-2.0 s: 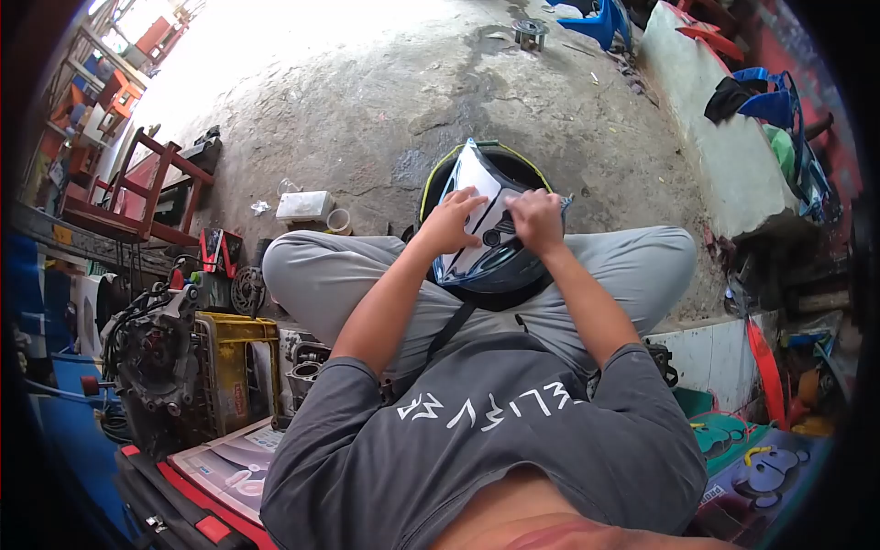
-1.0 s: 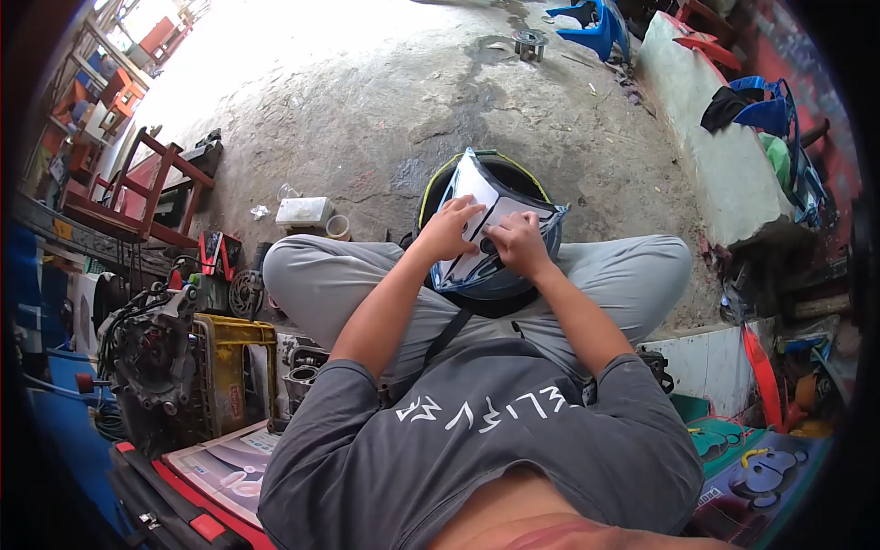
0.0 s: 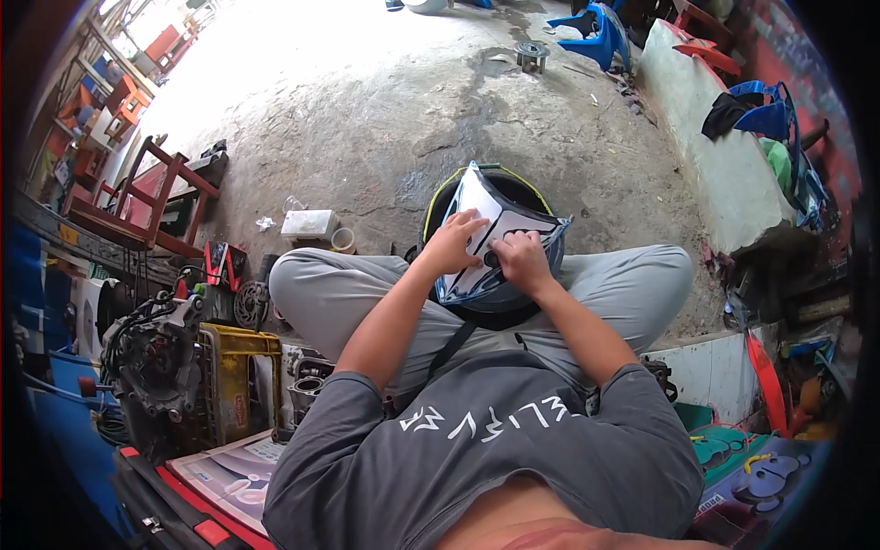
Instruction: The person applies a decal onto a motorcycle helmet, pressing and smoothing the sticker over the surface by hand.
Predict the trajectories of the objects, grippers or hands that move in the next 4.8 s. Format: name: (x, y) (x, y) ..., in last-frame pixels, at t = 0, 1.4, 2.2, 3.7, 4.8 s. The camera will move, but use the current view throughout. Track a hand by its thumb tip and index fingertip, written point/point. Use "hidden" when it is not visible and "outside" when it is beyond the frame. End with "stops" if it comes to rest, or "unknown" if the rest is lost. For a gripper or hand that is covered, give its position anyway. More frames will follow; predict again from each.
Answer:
right hand: (499, 250)/(493, 247) (497, 251)/(492, 245) (495, 248)/(492, 243) (500, 244)/(497, 237) (507, 234)/(506, 228)

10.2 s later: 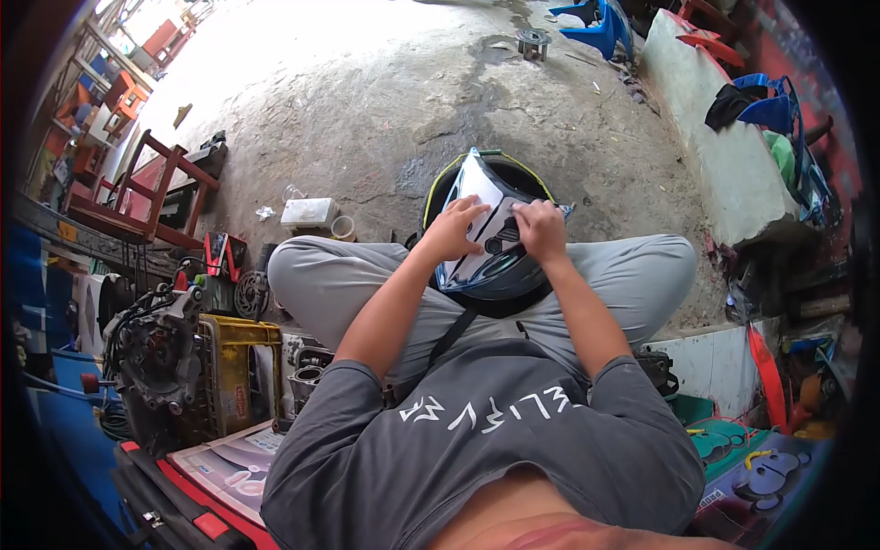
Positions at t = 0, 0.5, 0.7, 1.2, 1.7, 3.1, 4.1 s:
left hand: (478, 254)/(488, 208) (478, 254)/(488, 207) (478, 254)/(488, 207) (478, 253)/(488, 207) (478, 252)/(488, 207) (478, 253)/(488, 208) (488, 254)/(469, 211)
right hand: (516, 213)/(517, 209) (505, 227)/(505, 224) (517, 211)/(519, 211) (506, 222)/(505, 220) (516, 211)/(516, 208) (509, 224)/(502, 221) (518, 206)/(508, 200)

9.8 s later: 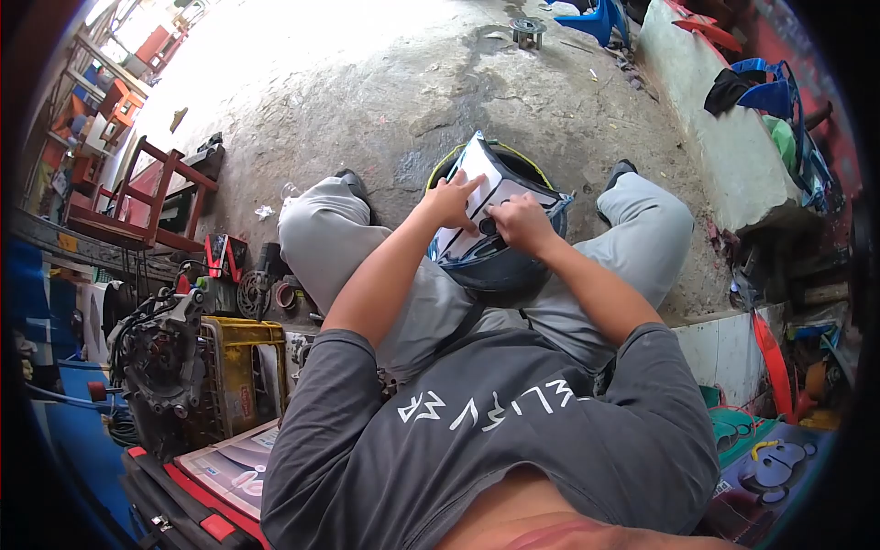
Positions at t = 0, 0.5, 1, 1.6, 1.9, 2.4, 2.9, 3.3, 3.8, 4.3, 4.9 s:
right hand: (502, 217)/(492, 209) (506, 197)/(501, 192) (496, 216)/(490, 210) (503, 202)/(498, 196) (511, 195)/(504, 188) (497, 213)/(492, 207) (503, 203)/(498, 196) (508, 199)/(503, 194) (509, 207)/(502, 200) (499, 216)/(493, 211) (498, 218)/(491, 213)

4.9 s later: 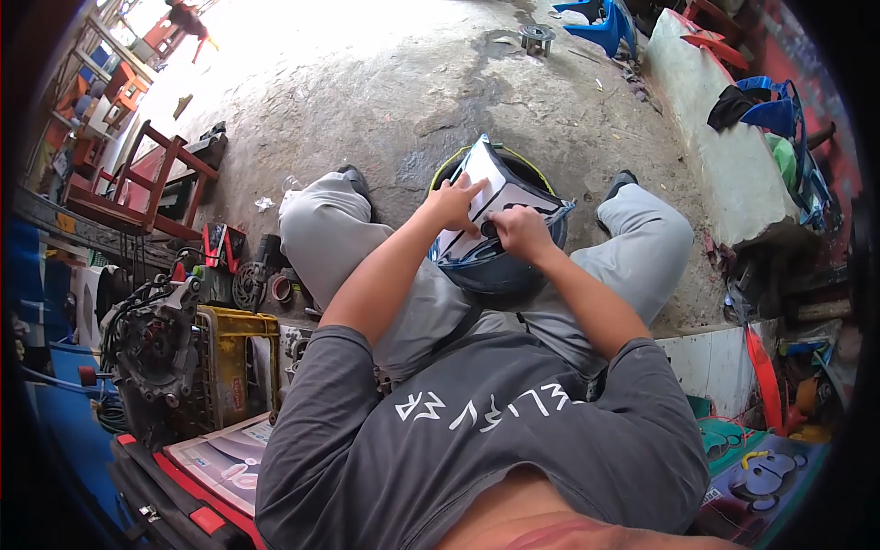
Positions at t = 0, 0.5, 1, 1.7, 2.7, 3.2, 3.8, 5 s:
right hand: (501, 221)/(493, 216) (512, 201)/(508, 196) (499, 221)/(491, 219) (501, 219)/(495, 216) (494, 223)/(488, 216) (502, 213)/(496, 207) (499, 227)/(493, 222) (509, 204)/(505, 205)

